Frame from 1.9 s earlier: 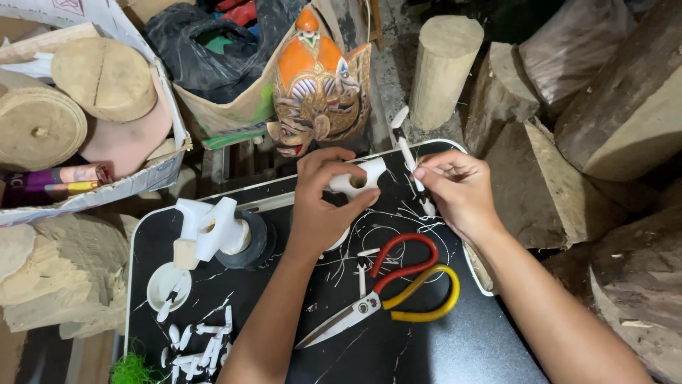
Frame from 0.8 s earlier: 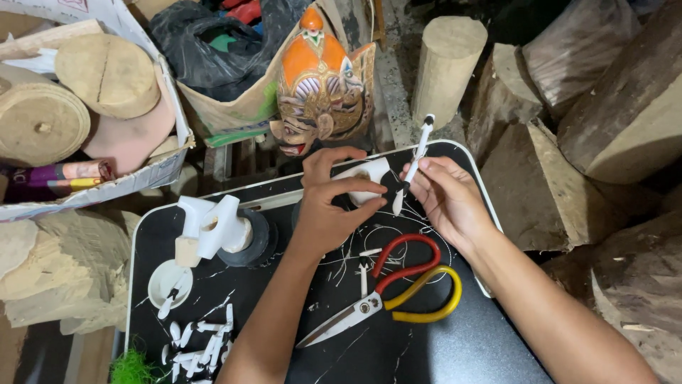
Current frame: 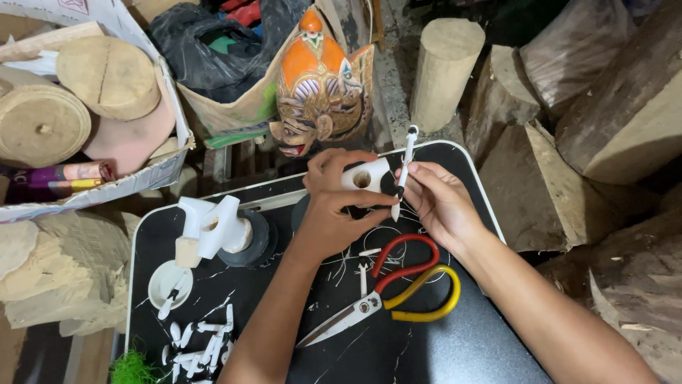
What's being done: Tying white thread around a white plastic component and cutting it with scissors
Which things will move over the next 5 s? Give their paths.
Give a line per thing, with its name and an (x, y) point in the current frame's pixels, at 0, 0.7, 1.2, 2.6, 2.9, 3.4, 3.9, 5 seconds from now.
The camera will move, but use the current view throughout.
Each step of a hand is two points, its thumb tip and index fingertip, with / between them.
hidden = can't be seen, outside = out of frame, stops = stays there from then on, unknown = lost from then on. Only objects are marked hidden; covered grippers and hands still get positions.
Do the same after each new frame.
white puppet torso with hole and wooden base: (363, 179) (358, 183) (363, 217) (365, 241) stops
white jointed puppet arm: (405, 171) (384, 179) (376, 171) (367, 187) (365, 187) (372, 190) (361, 181) (356, 178)
left hand: (393, 209)/(394, 199) (381, 196)/(379, 182) (375, 186)/(363, 175) (380, 191)/(382, 180) (381, 190)/(381, 180) (388, 193)/(390, 177) (374, 185)/(373, 170) (367, 181)/(368, 162)
right hand: (413, 167)/(407, 165) (399, 173)/(398, 172) (409, 169)/(411, 168) (385, 185)/(386, 181) (391, 184)/(389, 176) (386, 185)/(386, 182) (394, 181)/(392, 178) (412, 182)/(414, 184)

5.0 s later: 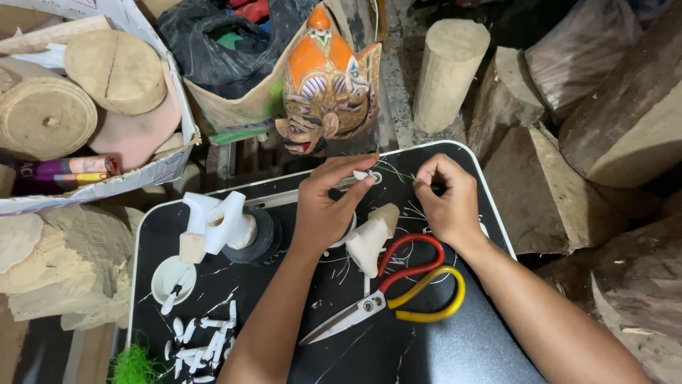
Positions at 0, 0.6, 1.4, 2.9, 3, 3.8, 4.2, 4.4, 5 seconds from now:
white jointed puppet arm: (362, 176) (368, 180) (371, 184) stops
left hand: (373, 178)/(375, 159) (381, 184)/(382, 168) (387, 188)/(388, 171) (386, 190)/(389, 171) stops
right hand: (417, 181)/(419, 183) (412, 181)/(409, 166) (400, 180)/(401, 177) (389, 185)/(397, 168) (390, 188)/(397, 171) (388, 189)/(392, 176) (393, 182)/(395, 179) (394, 183)/(394, 183) (405, 180)/(407, 180)

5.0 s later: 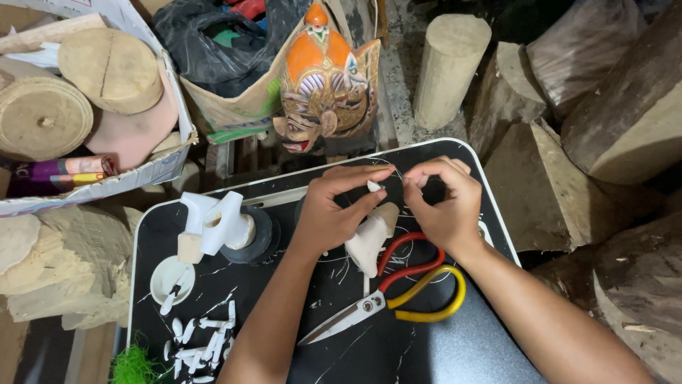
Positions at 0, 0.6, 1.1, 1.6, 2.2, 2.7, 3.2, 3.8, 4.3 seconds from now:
right hand: (404, 179)/(406, 178) (406, 170)/(407, 165) (399, 175)/(404, 163) (394, 181)/(400, 171) (399, 177)/(402, 172) (397, 177)/(396, 177) (403, 171)/(405, 167) (402, 172)/(404, 169) (401, 174)/(401, 173)

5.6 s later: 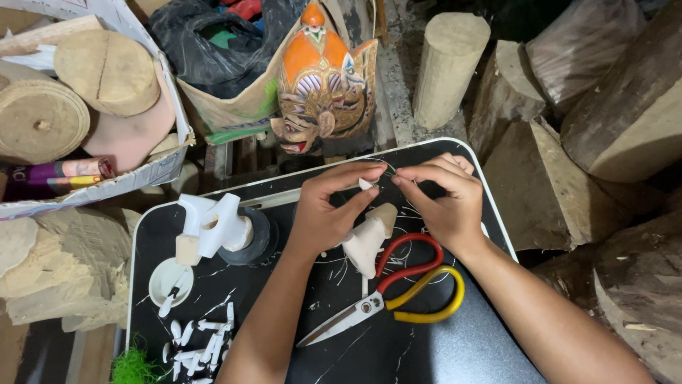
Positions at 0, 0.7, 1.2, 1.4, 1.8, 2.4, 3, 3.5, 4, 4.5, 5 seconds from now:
white jointed puppet arm: (365, 183) (370, 188) (370, 185) (369, 183) (376, 189) (377, 180) (382, 182) (384, 184) (387, 188) stops
white thread: (389, 166) (389, 166) (390, 167) (392, 170) (393, 171) (396, 174) (397, 178) (397, 181) (398, 180) hidden hidden
right hand: (396, 177)/(396, 172) (387, 181)/(389, 178) (400, 175)/(401, 176) (396, 182)/(399, 184) (393, 189)/(398, 194) (400, 182)/(405, 185) (398, 186)/(399, 191) (397, 188)/(398, 192) (396, 190)/(396, 194) (391, 191)/(392, 182) (391, 194)/(390, 184)

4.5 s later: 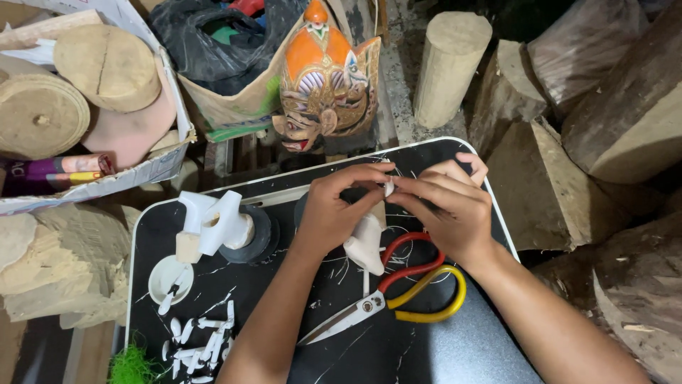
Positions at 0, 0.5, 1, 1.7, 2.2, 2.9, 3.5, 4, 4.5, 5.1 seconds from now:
white jointed puppet arm: (389, 188) (391, 188) (392, 172) (391, 177) (390, 177) (391, 173) (365, 188) (363, 187) (362, 190) (377, 183)
left hand: (390, 190)/(390, 179) (391, 193)/(392, 176) (377, 179)/(380, 164) (389, 195)/(383, 180) (388, 190)/(385, 181) (353, 169)/(367, 159) (345, 165)/(359, 154) (342, 164)/(362, 155) (328, 165)/(358, 157) (346, 175)/(362, 157)
right hand: (394, 190)/(395, 180) (393, 193)/(393, 183) (408, 181)/(414, 165) (392, 191)/(391, 181) (393, 192)/(391, 179) (395, 196)/(396, 177) (361, 225)/(354, 206) (357, 227)/(345, 210) (359, 235)/(347, 215) (384, 208)/(375, 187)

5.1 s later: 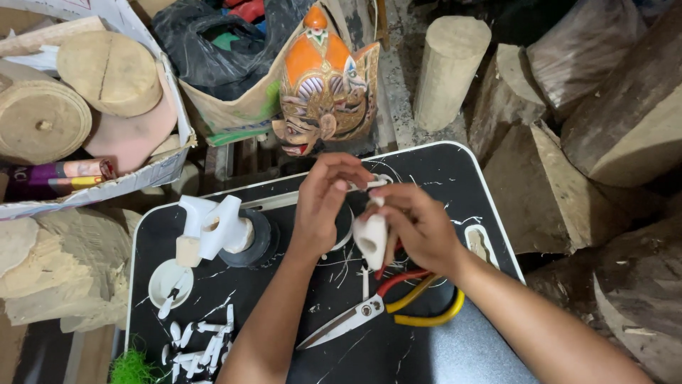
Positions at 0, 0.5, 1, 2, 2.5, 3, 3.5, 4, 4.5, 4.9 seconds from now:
white puppet torso with hole and wooden base: (371, 234) (392, 199) (382, 200) (353, 186) (350, 192) (348, 199) stops
white jointed puppet arm: (375, 188) (404, 166) (393, 167) (405, 170) (398, 173) (392, 177) (391, 187) (392, 190) stops
white thread: hidden hidden hidden hidden hidden (376, 161) (390, 168) stops
left hand: (343, 180)/(360, 162) (405, 228)/(387, 177) (403, 228)/(392, 174) (352, 198)/(366, 164) (355, 196)/(359, 166) (361, 201)/(371, 179) (383, 200)/(380, 186) (388, 204)/(384, 190) (383, 200)/(380, 192) (387, 204)/(384, 197)
right hand: (382, 213)/(373, 191) (416, 179)/(419, 159) (409, 180)/(411, 159) (424, 171)/(427, 153) (407, 185)/(408, 166) (397, 191)/(397, 174) (392, 195)/(394, 180) (394, 196)/(394, 183) (390, 200)/(393, 183) (394, 202)/(394, 190)

